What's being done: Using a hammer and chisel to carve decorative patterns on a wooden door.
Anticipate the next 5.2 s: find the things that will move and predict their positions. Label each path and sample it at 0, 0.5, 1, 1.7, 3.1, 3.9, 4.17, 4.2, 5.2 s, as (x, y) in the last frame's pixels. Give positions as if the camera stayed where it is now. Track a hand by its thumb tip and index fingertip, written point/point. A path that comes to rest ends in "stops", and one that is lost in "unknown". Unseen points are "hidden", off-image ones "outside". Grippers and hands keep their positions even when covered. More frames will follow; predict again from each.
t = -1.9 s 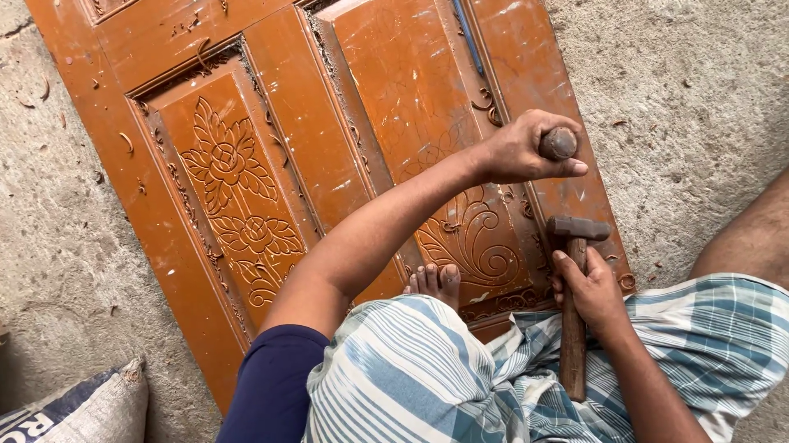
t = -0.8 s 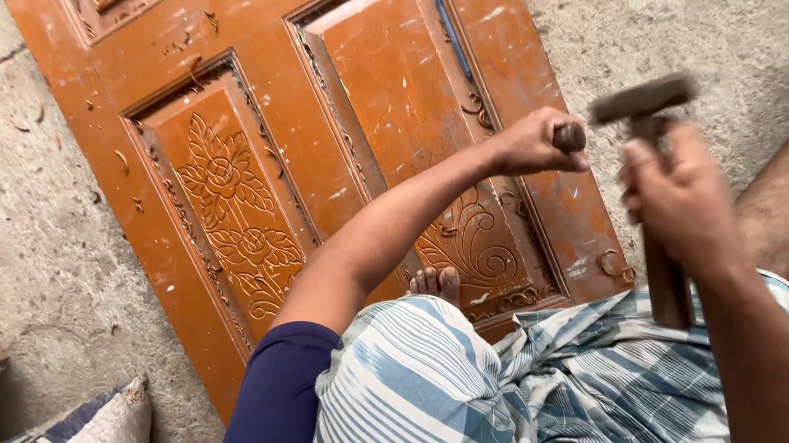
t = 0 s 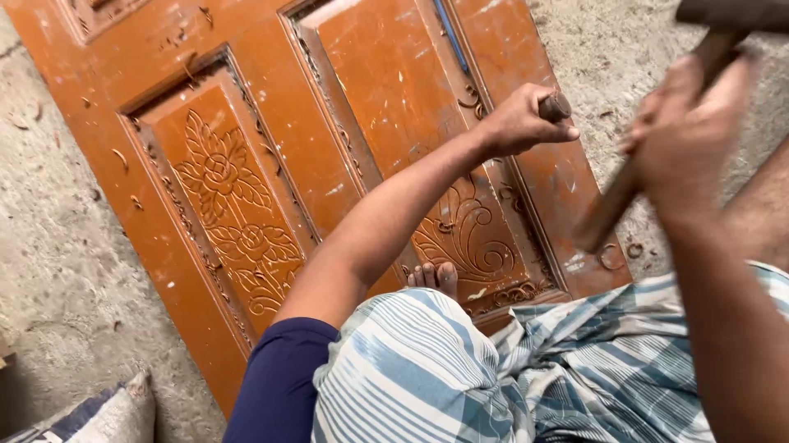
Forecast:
wooden-handled hammer: (676, 108) (640, 150) (652, 75) (611, 83) (559, 122) (560, 112) (560, 134) (563, 140) (586, 208)
wooden-handled carving chisel: (533, 123) (520, 121) (504, 125) (499, 127) (488, 120) (487, 120) (486, 122) (485, 127) (486, 117)
left hand: (575, 136)/(560, 128) (569, 122)/(544, 121) (562, 108)/(540, 109) (550, 101)/(529, 107) (533, 87)/(517, 97) (526, 84)/(513, 92) (527, 89)/(517, 92) (526, 91)/(514, 98) (511, 126)/(498, 118)
right hand: (642, 85)/(648, 76) (612, 83)/(615, 84) (609, 54)/(631, 27) (576, 46)/(581, 41) (531, 66)/(547, 73) (533, 76)/(540, 78) (536, 90)/(542, 95) (540, 98)/(547, 103) (572, 201)/(571, 197)

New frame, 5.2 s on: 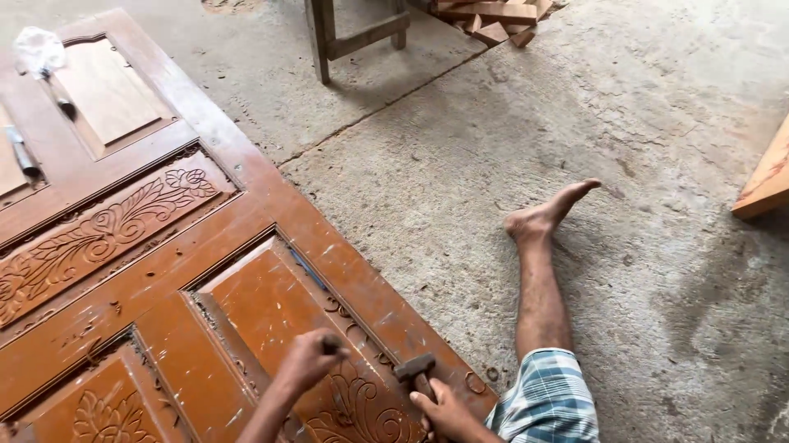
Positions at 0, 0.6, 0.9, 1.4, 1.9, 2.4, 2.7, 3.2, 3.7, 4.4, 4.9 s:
wooden-handled hammer: (427, 396) (422, 408) (438, 415) (459, 424) outside outside (455, 426) (428, 354) (430, 371) stops
wooden-handled carving chisel: (328, 349) (358, 363) (342, 341) (367, 344) (377, 366) (375, 375) (373, 374) (364, 366) stops
left hand: (346, 350)/(337, 348) (373, 341)/(374, 343) (365, 325)/(361, 326) (400, 338)/(392, 337) (408, 366)/(403, 363) (407, 374)/(400, 372) (404, 371)/(395, 373) (394, 353)/(380, 360) (399, 353)/(387, 359) (395, 349)/(383, 356) (393, 346)/(379, 355)
right hand: (413, 394)/(415, 393) (379, 409)/(375, 383) (438, 426)/(453, 409) (449, 436)/(455, 409) outside (442, 432)/(444, 436) (446, 412)/(448, 418) (418, 342)/(421, 323) (416, 352)/(414, 334) (418, 363)/(416, 341) (416, 361)/(414, 340)

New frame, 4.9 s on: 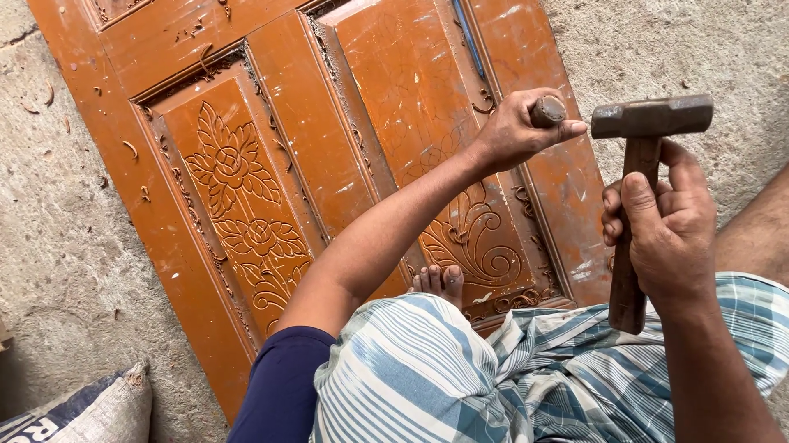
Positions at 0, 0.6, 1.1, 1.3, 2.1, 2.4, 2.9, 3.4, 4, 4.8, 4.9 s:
wooden-handled hammer: (637, 199) (634, 134) (612, 133) (618, 104) (583, 134) (578, 113) (580, 114) (562, 96) (581, 102) (579, 145) (587, 122)
wooden-handled carving chisel: (524, 133) (516, 139) (512, 138) (511, 134) (499, 134) (498, 133) (490, 142) (490, 140) (491, 148) stops
left hand: (584, 130)/(550, 134) (577, 121)/(542, 127) (569, 113)/(544, 119) (567, 109)/(539, 116) (544, 100)/(524, 109) (541, 100)/(521, 113) (530, 103)/(516, 113) (523, 100)/(509, 108) (527, 108)/(513, 114) (533, 116)/(520, 119) (535, 118)/(523, 120)
right hand: (633, 176)/(641, 139) (609, 110)/(620, 74) (577, 99)/(588, 64) (604, 79)/(613, 53) (551, 104)/(566, 79) (554, 78)/(562, 72) (541, 88)/(544, 82) (535, 70)/(549, 67) (554, 70)/(563, 60) (542, 116)/(550, 105) (554, 92)/(563, 88)

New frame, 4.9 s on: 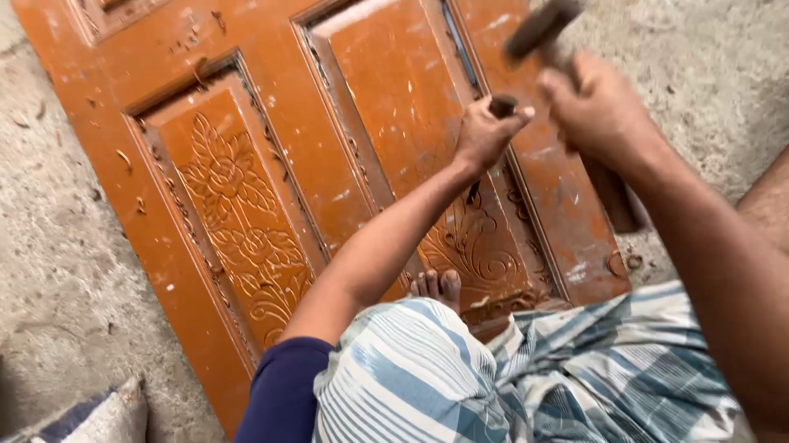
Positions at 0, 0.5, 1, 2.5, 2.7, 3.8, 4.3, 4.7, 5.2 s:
wooden-handled hammer: (579, 117) (577, 145) (574, 154) (552, 254) (557, 267) (557, 265) (549, 260) stops
wooden-handled carving chisel: (489, 145) (493, 150) (491, 153) (377, 229) (384, 240) (367, 114) (449, 136) (423, 125) (360, 165)
left hand: (529, 115)/(517, 118) (534, 119)/(519, 121) (535, 124)/(519, 127) (404, 236)/(436, 216) (401, 239)/(431, 234) (400, 123)/(392, 85) (490, 143)/(492, 125) (460, 114)/(453, 81) (360, 145)/(364, 134)
right hand: (547, 88)/(556, 84) (546, 114)/(553, 120) (552, 114)/(558, 127) (495, 283)/(493, 268) (510, 240)/(510, 215) (539, 247)/(553, 235) (536, 241)/(545, 230) stops

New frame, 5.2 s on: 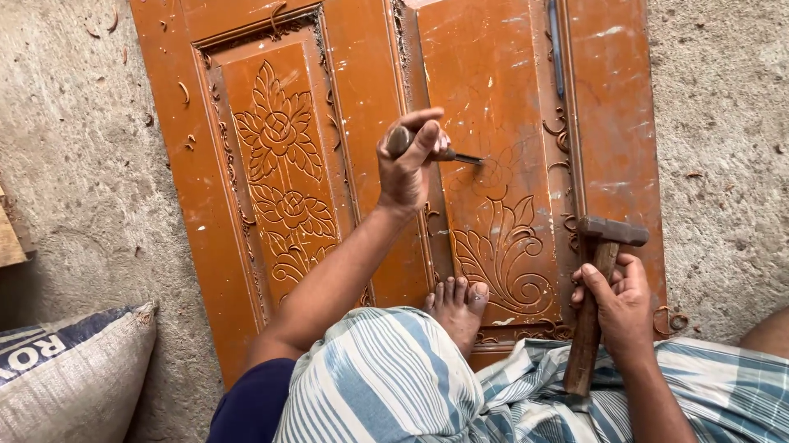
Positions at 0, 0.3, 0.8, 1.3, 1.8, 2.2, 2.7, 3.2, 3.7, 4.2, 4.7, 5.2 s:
wooden-handled hammer: (598, 289) (596, 287) (566, 272) (566, 272) (566, 272) (566, 272) (566, 272) (566, 272) (566, 272) (566, 272) (570, 274) (643, 247)
wooden-handled carving chisel: (425, 149) (423, 151) (402, 130) (386, 130) (375, 125) (368, 127) (379, 129) (375, 132) (386, 141) (414, 144) (419, 168) (419, 166)
blue pen: (556, 49) (556, 49) (556, 49) (556, 49) (545, 22) (550, 28) (545, 91) (553, 150) (561, 188) (568, 225) (575, 262) (575, 262)
left hand: (432, 127)/(437, 115) (426, 132)/(429, 129) (416, 108)/(414, 106) (395, 106)/(395, 108) (385, 100)/(384, 103) (379, 101)/(377, 106) (396, 105)/(394, 111) (390, 107)/(388, 113) (413, 118)/(409, 125) (446, 147)/(436, 146) (433, 179)/(424, 171) (432, 175)/(421, 173)
right hand: (588, 268)/(598, 258) (589, 267)/(599, 258) (482, 190)/(486, 160) (463, 211)/(459, 188) (556, 57)/(554, 22) (557, 36)/(563, 28) (547, 117)/(551, 102) (547, 107)/(557, 92) (547, 168)/(559, 155) (555, 218)/(569, 194) (576, 245)/(605, 209) (629, 253)/(648, 226)

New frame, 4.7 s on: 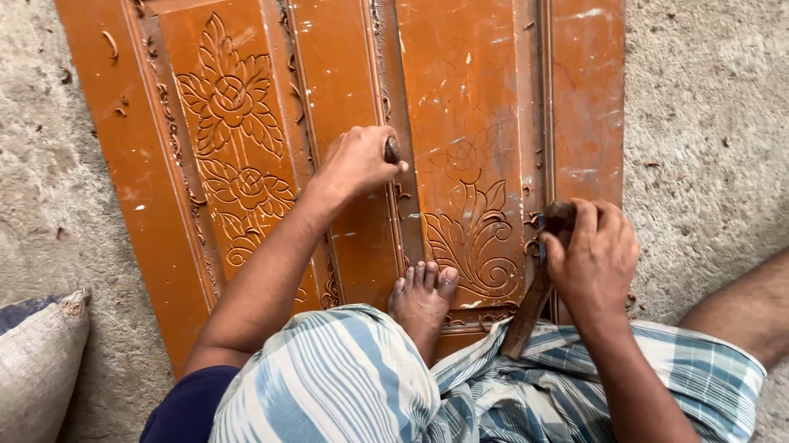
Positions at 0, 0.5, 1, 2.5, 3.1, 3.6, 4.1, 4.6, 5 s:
wooden-handled hammer: (542, 273) (612, 245) (616, 258) stops
blue pen: (541, 250) (541, 250) (542, 239) (465, 178) (464, 182) (461, 182) (465, 178) (469, 153) (467, 154)
left hand: (405, 166)/(395, 156) (403, 161)/(391, 157) (403, 159)/(393, 157) (396, 151)/(390, 154) (398, 158)/(392, 159) (395, 157)/(392, 160) (397, 154)/(393, 161) (400, 161)/(395, 163) (403, 161)/(396, 161)
right hand: (546, 237)/(576, 202) (596, 246)/(616, 221) (535, 242)/(552, 225) (464, 174)/(470, 181) (465, 180)/(470, 185) (463, 180)/(467, 187) (469, 179)/(470, 183) (471, 156)/(476, 161) (464, 158)/(467, 161)

